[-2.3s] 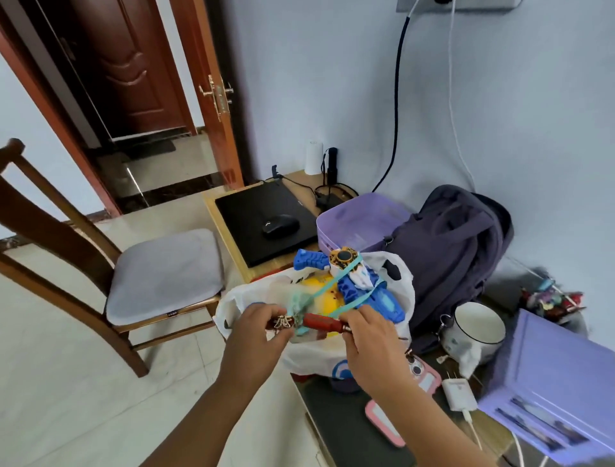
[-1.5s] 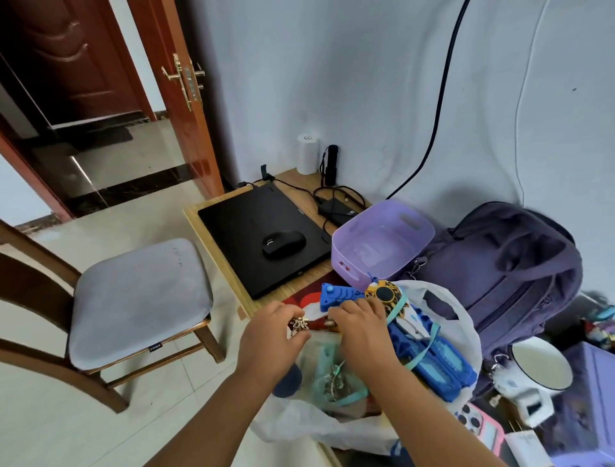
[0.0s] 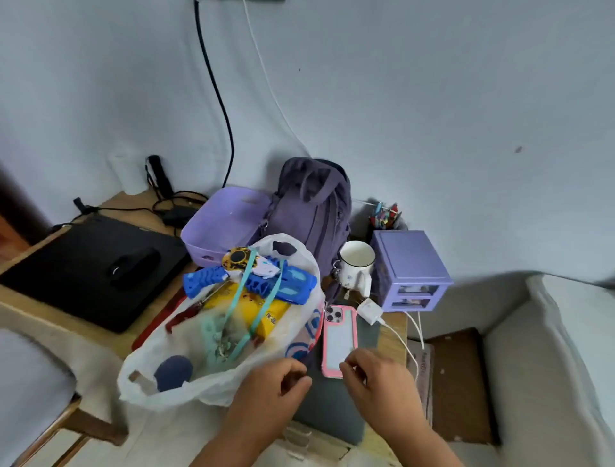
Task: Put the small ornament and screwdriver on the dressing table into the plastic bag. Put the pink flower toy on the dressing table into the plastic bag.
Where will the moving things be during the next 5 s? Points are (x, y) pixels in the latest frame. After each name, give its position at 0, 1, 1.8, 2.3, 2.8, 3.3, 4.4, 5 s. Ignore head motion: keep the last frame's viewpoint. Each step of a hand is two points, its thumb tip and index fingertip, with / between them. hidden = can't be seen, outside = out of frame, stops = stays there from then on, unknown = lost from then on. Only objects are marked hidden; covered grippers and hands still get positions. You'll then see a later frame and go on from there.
left hand: (310, 378)/(310, 379) outside outside outside outside outside outside outside
right hand: (339, 359)/(346, 368) outside outside outside outside outside outside outside

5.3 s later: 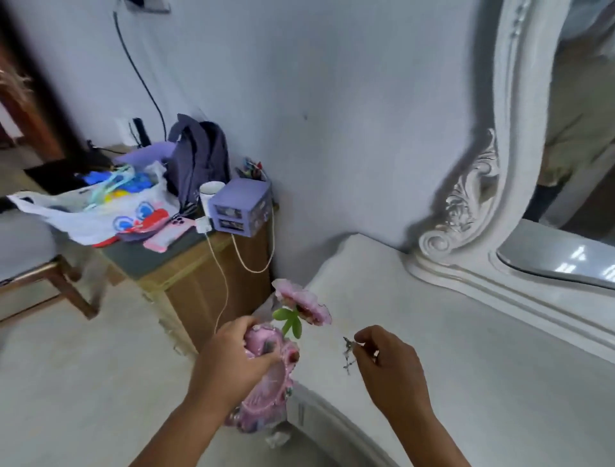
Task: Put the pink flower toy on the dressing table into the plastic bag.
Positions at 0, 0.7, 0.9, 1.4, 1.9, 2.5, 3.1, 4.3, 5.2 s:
pink flower-shaped toy clock: (271, 361) (61, 353) (49, 308) (32, 206) (73, 178) (91, 195) (84, 190) (73, 176) (62, 172)
small silver metal trinket: (349, 352) (120, 296) (100, 253) (88, 181) (105, 160) (113, 174) hidden hidden hidden
white plastic bag with cartoon face: (104, 212) (104, 212) (104, 212) (104, 212) (104, 212) (104, 212) (104, 212) (116, 209) (123, 210)
left hand: (285, 351)/(261, 315) (51, 331)/(21, 322) (40, 284)/(15, 277) (29, 191)/(7, 181) (71, 168)/(68, 159) (87, 185)/(98, 177) (76, 179)/(94, 175) (84, 166)/(89, 170) (73, 149)/(76, 147)
right hand: (356, 342)/(353, 340) (119, 294)/(115, 292) (99, 252)/(95, 250) (88, 182)/(86, 179) (103, 159)/(101, 158) (112, 171)/(109, 170) (105, 169)/(109, 166) (101, 163)/(106, 158) (103, 176)/(112, 166)

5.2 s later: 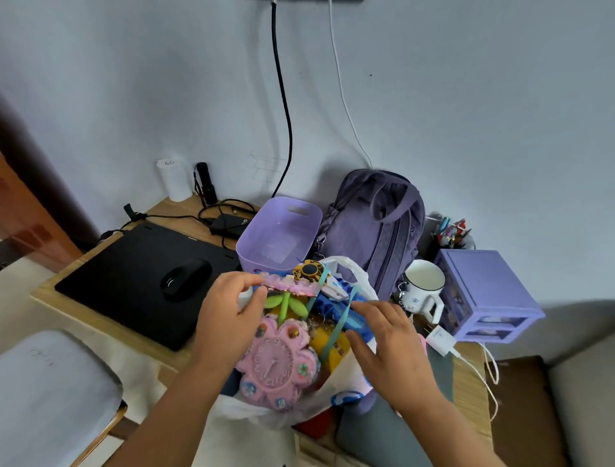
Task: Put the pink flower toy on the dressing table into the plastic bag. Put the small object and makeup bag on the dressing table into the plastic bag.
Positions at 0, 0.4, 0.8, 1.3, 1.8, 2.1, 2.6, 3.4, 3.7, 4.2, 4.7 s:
left hand: (261, 286)/(265, 280) (439, 410)/(443, 398) outside outside outside outside outside outside outside outside outside
right hand: (349, 334)/(351, 307) (531, 454)/(527, 447) outside unknown

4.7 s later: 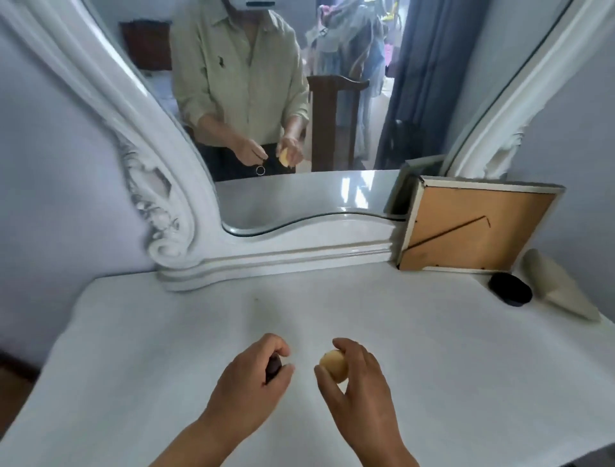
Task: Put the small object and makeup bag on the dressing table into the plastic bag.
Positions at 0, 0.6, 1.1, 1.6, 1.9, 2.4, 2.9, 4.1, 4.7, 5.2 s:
dark figure keychain with teal bell: (274, 366) outside outside outside hidden outside outside hidden hidden hidden
yellow egg-shaped makeup sponge: (333, 366) outside outside outside outside hidden outside outside hidden hidden
left hand: (293, 368)/(288, 362) outside outside outside unknown
right hand: (314, 366)/(326, 338) outside outside outside outside outside outside outside outside outside

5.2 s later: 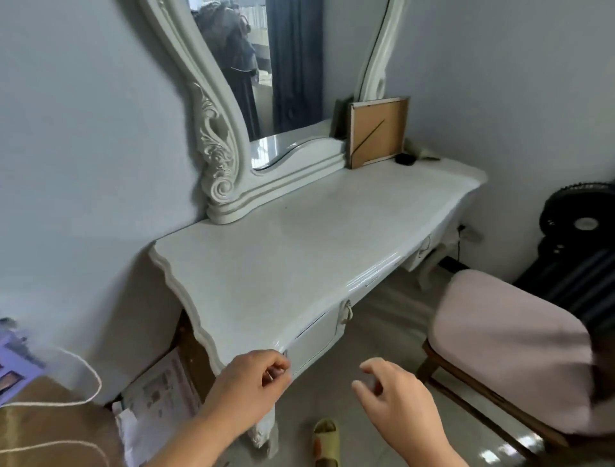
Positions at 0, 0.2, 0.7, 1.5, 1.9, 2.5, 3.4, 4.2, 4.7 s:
round black case: (406, 159) (406, 159) (406, 159) (406, 159) (405, 160) (402, 159) (342, 180) outside outside
beige makeup bag: (421, 150) (421, 150) (421, 150) (421, 150) (421, 148) (421, 154) (376, 163) (73, 402) outside
left hand: (292, 375)/(293, 374) (342, 299)/(344, 296) (384, 224)/(385, 222) (421, 159)/(415, 152) (418, 163)/(406, 153) (412, 160)/(403, 150) (358, 182)/(342, 166) outside unknown
right hand: (351, 375)/(353, 360) (380, 305)/(383, 297) (409, 224)/(410, 221) (432, 156)/(435, 152) (420, 155)/(427, 147) (421, 158)/(423, 154) (395, 163)/(396, 167) (122, 373)/(122, 362) outside

